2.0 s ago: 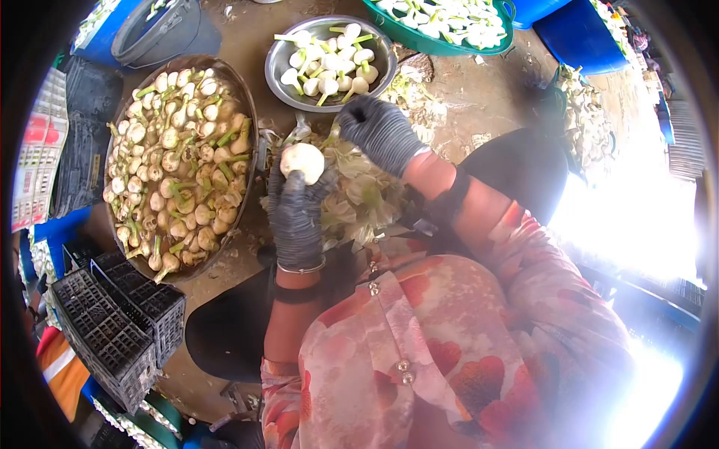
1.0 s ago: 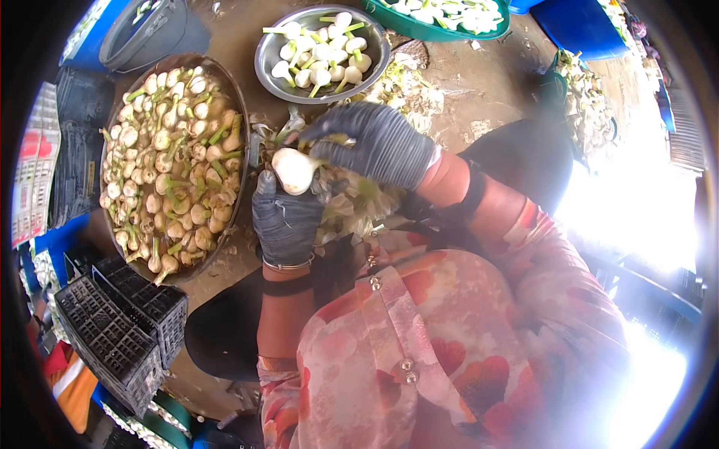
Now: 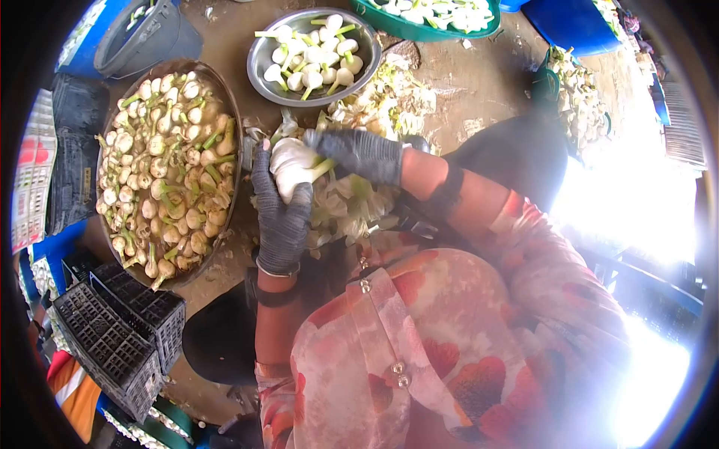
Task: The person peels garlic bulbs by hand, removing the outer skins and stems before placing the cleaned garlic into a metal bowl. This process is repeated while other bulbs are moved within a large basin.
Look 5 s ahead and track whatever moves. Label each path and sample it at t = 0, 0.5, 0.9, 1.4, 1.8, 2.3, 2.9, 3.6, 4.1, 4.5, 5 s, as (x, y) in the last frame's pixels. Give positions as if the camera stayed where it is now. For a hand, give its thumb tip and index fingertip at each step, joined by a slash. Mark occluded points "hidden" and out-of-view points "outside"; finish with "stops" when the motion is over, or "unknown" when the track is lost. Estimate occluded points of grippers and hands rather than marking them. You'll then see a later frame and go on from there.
garlic bulb with green stem: (294, 168) (297, 184) (301, 166) outside hidden hidden hidden hidden hidden hidden hidden
garlic bulb with green stem: (226, 144) (226, 144) (226, 144) (226, 144) (231, 140) (239, 135) (280, 154) (287, 154) (295, 165) (316, 176) (271, 169)
left hand: (306, 185)/(266, 147) (303, 161)/(312, 155) (310, 161)/(301, 147) (340, 185)/(320, 162) (293, 169)/(283, 158) (225, 168)/(241, 151) (280, 158)/(275, 143) (283, 172)/(288, 147) (288, 166)/(305, 145) (333, 183)/(309, 146) (260, 167)/(271, 151)
right hand: (307, 162)/(305, 161) (334, 197)/(326, 201) (312, 161)/(316, 148) outside/(357, 1) (205, 143)/(207, 135) (234, 105)/(237, 111) (300, 140)/(307, 136) (351, 103)/(357, 101) (316, 153)/(315, 150) (325, 159)/(331, 150) (336, 198)/(338, 184)

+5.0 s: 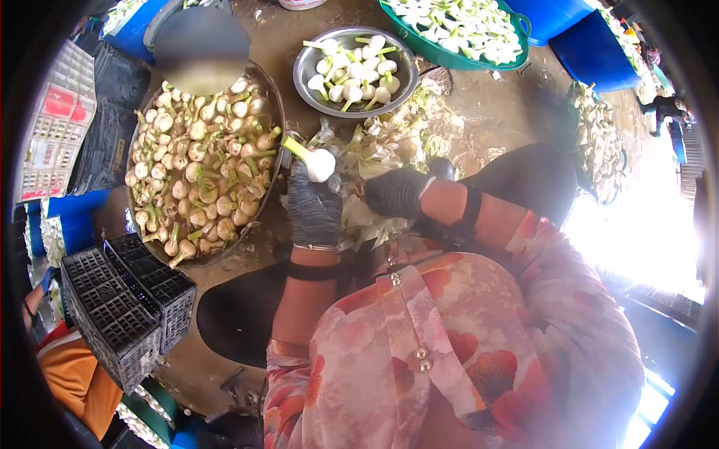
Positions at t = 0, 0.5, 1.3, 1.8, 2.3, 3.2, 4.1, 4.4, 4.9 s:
garlic bulb with green stem: (318, 164) (395, 18) hidden hidden hidden hidden hidden hidden hidden
garlic bulb with green stem: (266, 141) (266, 141) (277, 139) (332, 147) (355, 149) (360, 170) (320, 159) (369, 145) hidden
left hand: (310, 160)/(320, 148) (346, 174)/(327, 154) (275, 163)/(286, 149) (331, 153)/(326, 141) (349, 156)/(346, 137) (368, 181)/(358, 152) (304, 151)/(325, 144) (368, 153)/(350, 135) (323, 167)/(314, 158)
right hand: (370, 201)/(372, 189) (378, 32)/(392, 18) (296, 138)/(286, 120) (359, 137)/(360, 131) (401, 121)/(402, 124) (373, 162)/(379, 153) (391, 214)/(385, 198) (362, 146)/(360, 141) (267, 135)/(265, 124)

